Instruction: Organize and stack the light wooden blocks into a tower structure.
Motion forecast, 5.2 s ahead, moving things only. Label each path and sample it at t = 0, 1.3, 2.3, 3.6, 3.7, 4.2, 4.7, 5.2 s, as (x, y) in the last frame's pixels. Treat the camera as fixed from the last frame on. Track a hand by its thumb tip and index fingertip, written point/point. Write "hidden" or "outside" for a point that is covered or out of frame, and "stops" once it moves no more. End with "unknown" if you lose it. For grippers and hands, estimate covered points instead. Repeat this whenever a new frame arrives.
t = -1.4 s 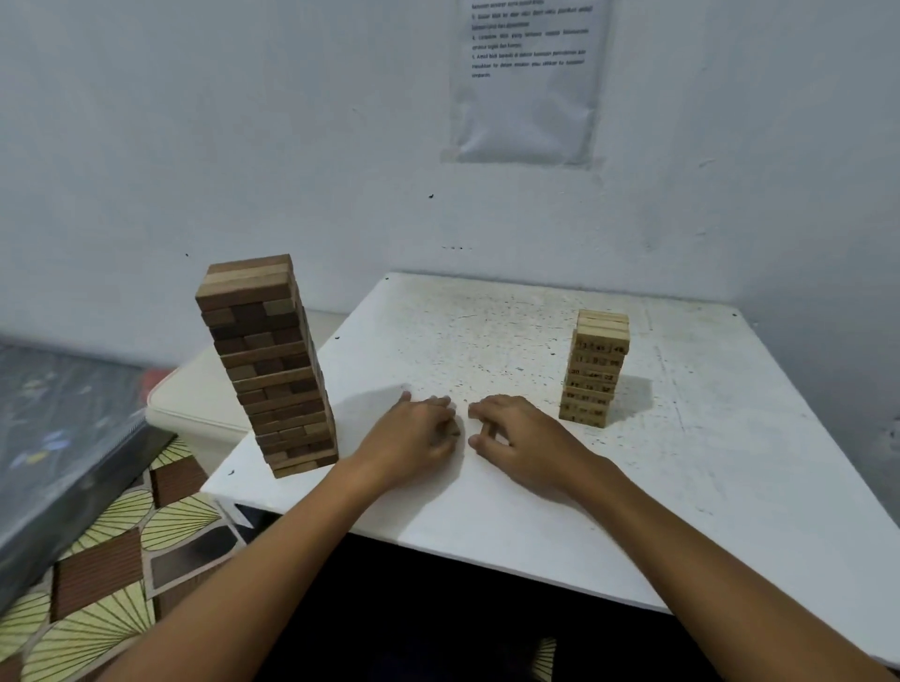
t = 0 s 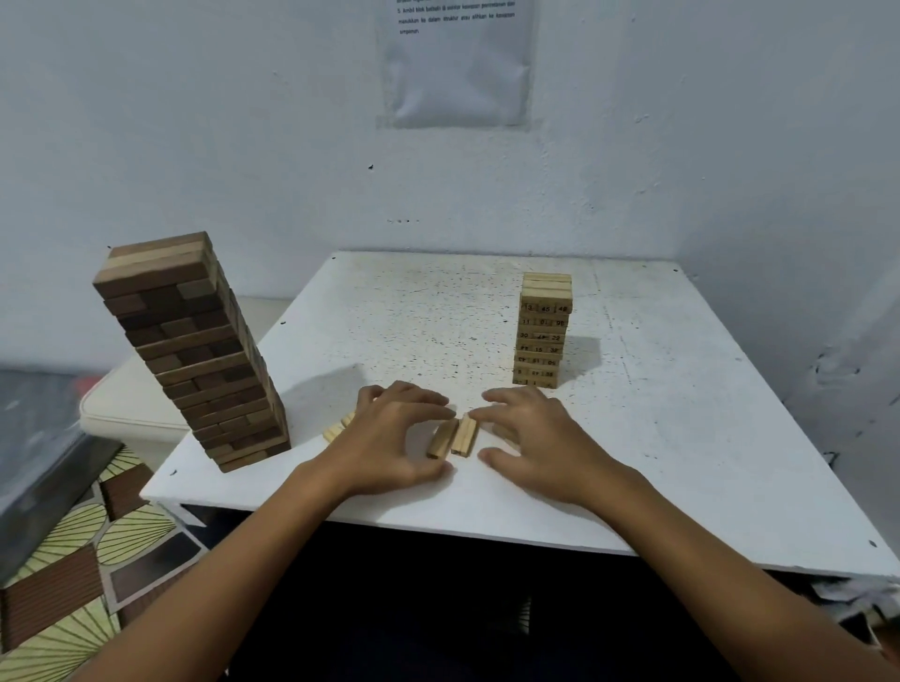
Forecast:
first set of light wooden blocks: (454, 437) (473, 444) (471, 445) (555, 261) (555, 264) (550, 276) stops
left hand: (452, 462)/(459, 410) (478, 476)/(474, 410) (473, 475)/(457, 414) (546, 281)/(530, 237) (545, 281)/(529, 242) (542, 289)/(530, 248) (542, 294)/(531, 253) (543, 296)/(541, 252)
right hand: (478, 443)/(465, 405) (490, 467)/(485, 447) (475, 477)/(469, 400) (557, 286)/(555, 239) (557, 287)/(557, 242) (553, 295)/(551, 255) stops

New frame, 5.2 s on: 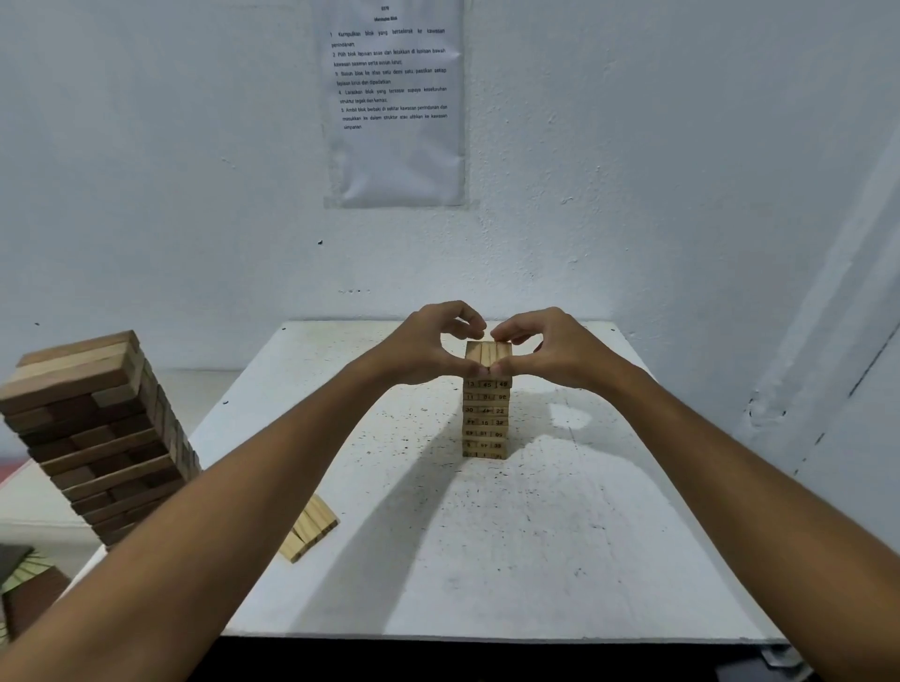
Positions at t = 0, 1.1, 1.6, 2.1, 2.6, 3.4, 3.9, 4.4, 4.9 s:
second set of light wooden blocks: (308, 527) (309, 522) (330, 524) (404, 539) (446, 539) stops
left hand: (484, 372)/(481, 329) (310, 549)/(302, 540) (323, 545)/(328, 542) (395, 546)/(406, 520) (430, 527)/(454, 492) (383, 457)/(419, 444) (382, 474)/(413, 442) (418, 489)/(427, 458) (427, 572)/(426, 491)
right hand: (491, 365)/(489, 336) (313, 537)/(291, 498) (331, 537)/(319, 528) (411, 545)/(402, 523) (449, 549)/(451, 528) (487, 454)/(464, 441) (491, 465)/(469, 437) (457, 495)/(456, 452) (461, 567)/(446, 478)

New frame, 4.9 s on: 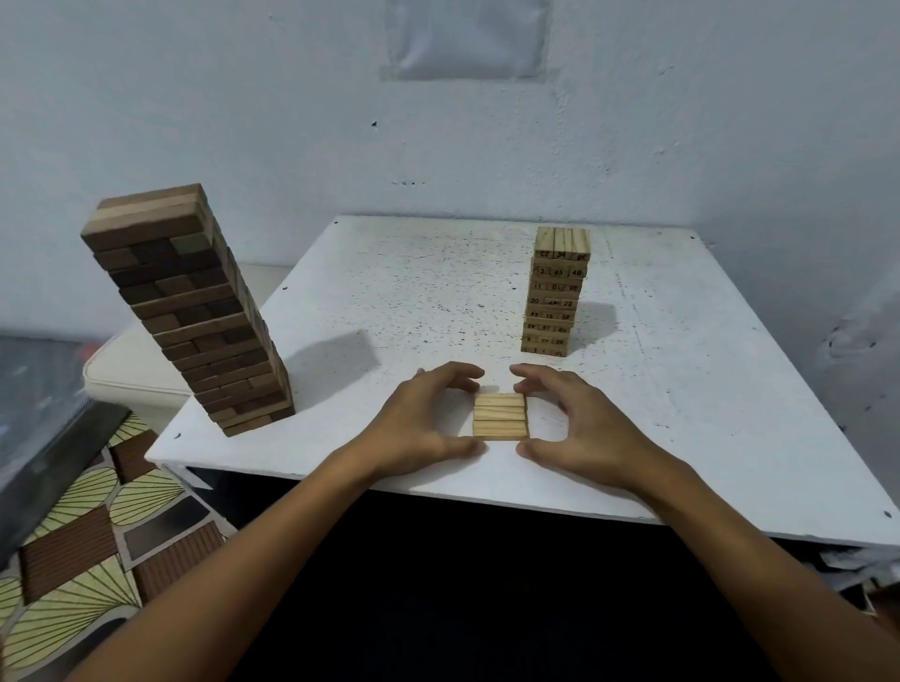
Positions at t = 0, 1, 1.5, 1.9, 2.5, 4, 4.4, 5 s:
second set of light wooden blocks: (501, 416) (512, 382) (561, 224) (567, 216) (564, 233) (560, 237) stops
left hand: (486, 446)/(486, 375) (492, 405)/(482, 347) (539, 251)/(516, 196) (552, 239)/(532, 189) (556, 247)/(538, 203) (520, 331)/(509, 257) (539, 360)/(521, 269) (545, 353)/(532, 272)
right hand: (517, 447)/(507, 365) (531, 412)/(522, 348) (572, 258)/(586, 185) (580, 243)/(588, 189) (579, 253)/(583, 197) (589, 325)/(598, 259) (550, 359)/(587, 269) (543, 352)/(581, 262)

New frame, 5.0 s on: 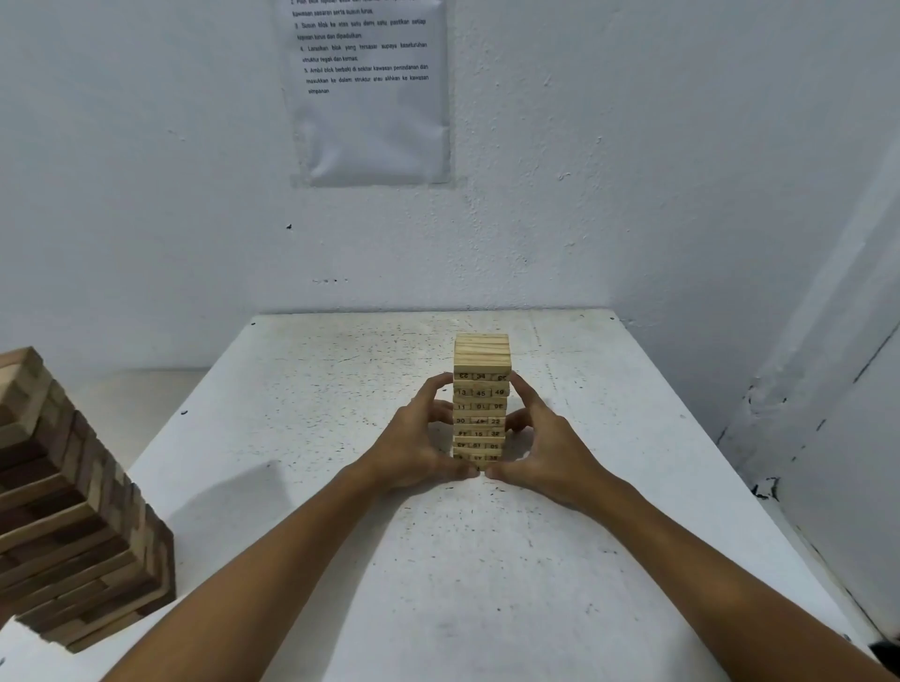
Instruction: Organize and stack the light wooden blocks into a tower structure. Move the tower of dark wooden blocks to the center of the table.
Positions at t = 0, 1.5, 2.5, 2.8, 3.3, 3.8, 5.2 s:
second set of light wooden blocks: (481, 352) (523, 300) (527, 284) stops
light wooden block tower: (481, 402) (521, 345) (524, 334) stops
dark wooden block tower: (67, 513) (67, 513) (67, 513) (67, 513) (67, 513) (67, 513) (46, 498)
left hand: (480, 472)/(459, 378) (519, 401)/(496, 333) (510, 409)/(472, 343) (489, 497)/(452, 419) (262, 657)/(249, 601) (94, 665)/outside (122, 626)/(90, 514)
right hand: (478, 469)/(507, 366) (518, 397)/(533, 321) (544, 400)/(561, 355) (521, 465)/(517, 431) (323, 554)/(307, 514) (154, 622)/(180, 459) (135, 619)/(116, 460)

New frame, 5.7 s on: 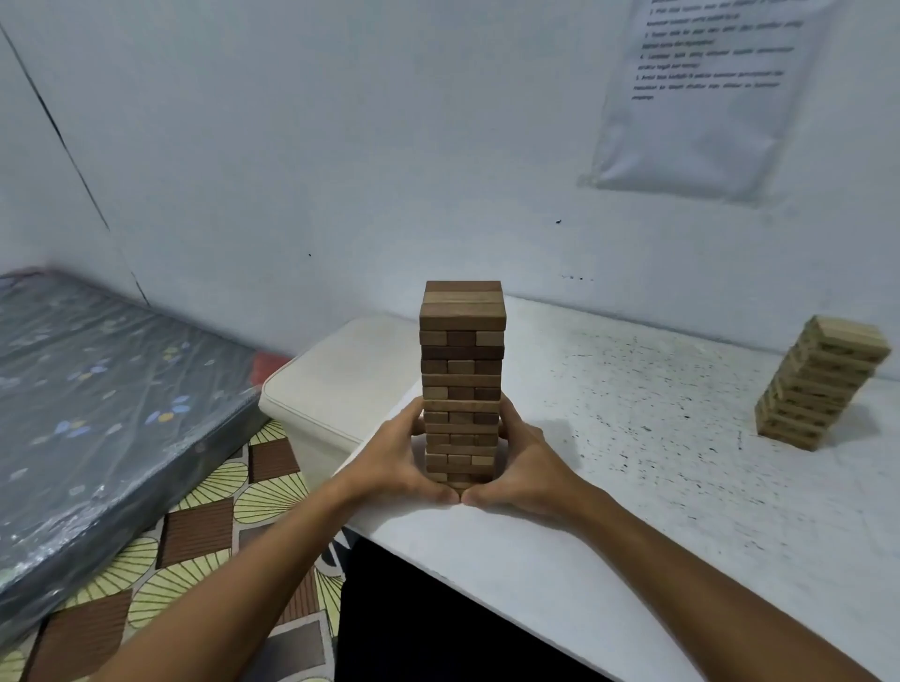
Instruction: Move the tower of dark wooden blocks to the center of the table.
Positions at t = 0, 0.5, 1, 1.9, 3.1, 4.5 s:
dark wooden block tower: (461, 388) (548, 384) (629, 383) (680, 382) (692, 384) (692, 384)
left hand: (456, 496)/(457, 415) (532, 488)/(535, 412) (604, 485)/(607, 409) (644, 484)/(657, 409) (670, 267)/(735, 278) (639, 324)/(664, 348)
right hand: (468, 491)/(466, 383) (545, 491)/(548, 388) (610, 489)/(628, 392) (651, 485)/(675, 393) (818, 287)/(712, 284) (788, 373)/(702, 351)

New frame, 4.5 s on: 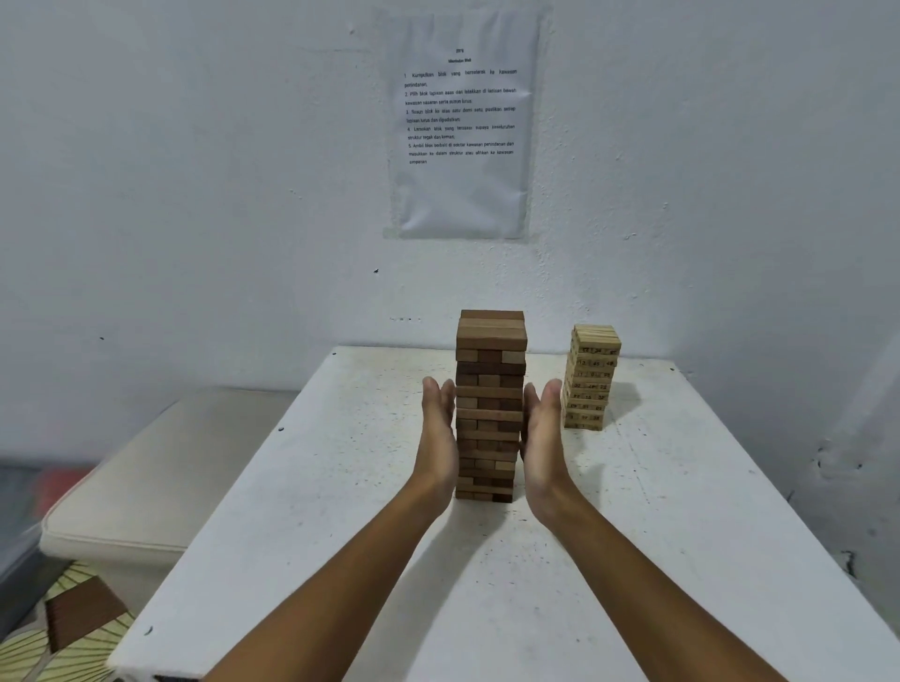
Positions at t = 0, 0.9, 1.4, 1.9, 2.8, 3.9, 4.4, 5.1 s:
left hand: (433, 365)/(470, 376) (428, 398)/(460, 406) (434, 418)/(490, 420) (448, 376)/(440, 362) (448, 312)/(477, 297) (471, 335)/(476, 308) (473, 336)/(477, 310) (478, 510)/(442, 413)
right hand: (549, 381)/(496, 373) (546, 408)/(490, 402) (535, 420)/(475, 415) (538, 376)/(538, 362) (525, 305)/(508, 303) (511, 342)/(528, 300) (510, 341)/(517, 307) (488, 508)/(541, 403)

